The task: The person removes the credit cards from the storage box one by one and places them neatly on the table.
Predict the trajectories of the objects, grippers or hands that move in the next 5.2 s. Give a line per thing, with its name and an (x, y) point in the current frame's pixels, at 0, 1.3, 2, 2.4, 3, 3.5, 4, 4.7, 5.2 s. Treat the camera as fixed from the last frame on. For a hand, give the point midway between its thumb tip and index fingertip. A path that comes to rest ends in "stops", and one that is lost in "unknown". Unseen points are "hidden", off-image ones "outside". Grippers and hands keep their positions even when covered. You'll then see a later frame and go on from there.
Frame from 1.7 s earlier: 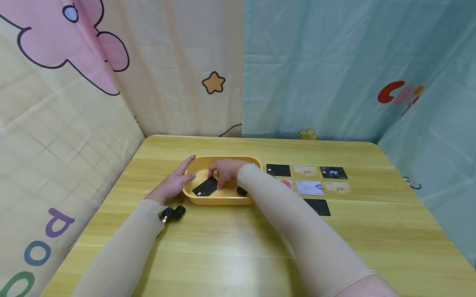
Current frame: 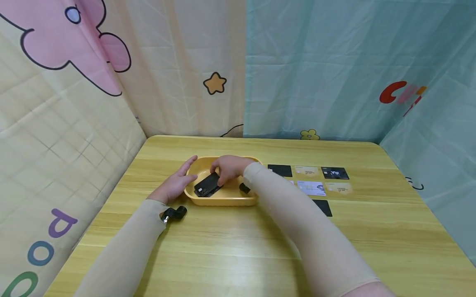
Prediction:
plain black credit card: (207, 184) (232, 165) (290, 168) (322, 179) (346, 201) (348, 206) stops
right hand: (212, 180) (240, 162) (298, 167) (332, 181) (357, 202) (358, 208) (357, 210) stops

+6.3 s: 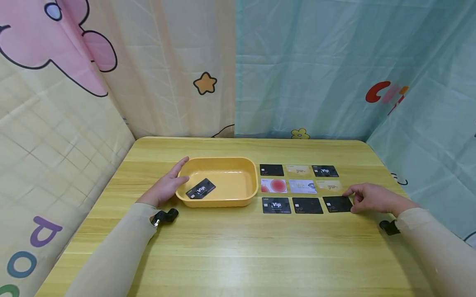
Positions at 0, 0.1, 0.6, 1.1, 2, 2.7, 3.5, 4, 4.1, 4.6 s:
right hand: (347, 207) (347, 207) (348, 207) (346, 198) (287, 159) (239, 153) (215, 159) (208, 166) (207, 168) (205, 175)

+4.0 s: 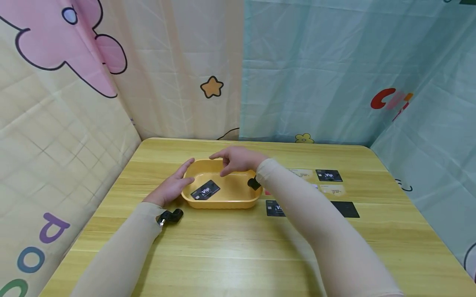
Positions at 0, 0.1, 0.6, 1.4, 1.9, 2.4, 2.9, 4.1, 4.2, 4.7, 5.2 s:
black VIP credit card: (205, 191) (205, 191) (205, 191) (205, 191) (204, 190) (204, 190) (204, 190) (206, 180) (209, 175) (244, 144) (268, 153)
right hand: (213, 167) (212, 169) (210, 176) (210, 187) (210, 188) (210, 188) (210, 188) (213, 175) (215, 170) (252, 145) (274, 152)

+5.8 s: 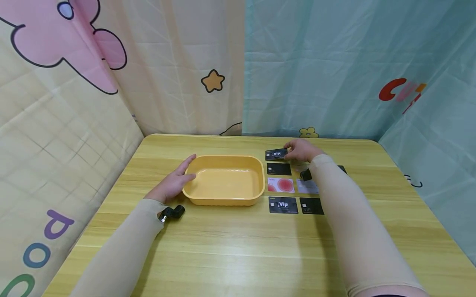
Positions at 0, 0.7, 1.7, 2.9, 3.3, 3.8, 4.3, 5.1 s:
black VIP credit card: (277, 154) (277, 155) (271, 163) (272, 162) (272, 162) (273, 161) (275, 153) (278, 153)
right hand: (283, 154) (284, 156) (277, 158) (278, 164) (278, 164) (279, 161) (283, 147) (286, 149)

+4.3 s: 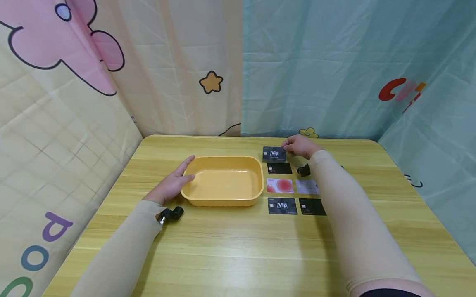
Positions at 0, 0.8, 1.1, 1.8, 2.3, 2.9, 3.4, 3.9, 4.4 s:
right hand: (282, 148) (285, 150) (285, 149) (286, 151) (286, 150) (283, 155) (283, 155) (292, 147) (321, 164)

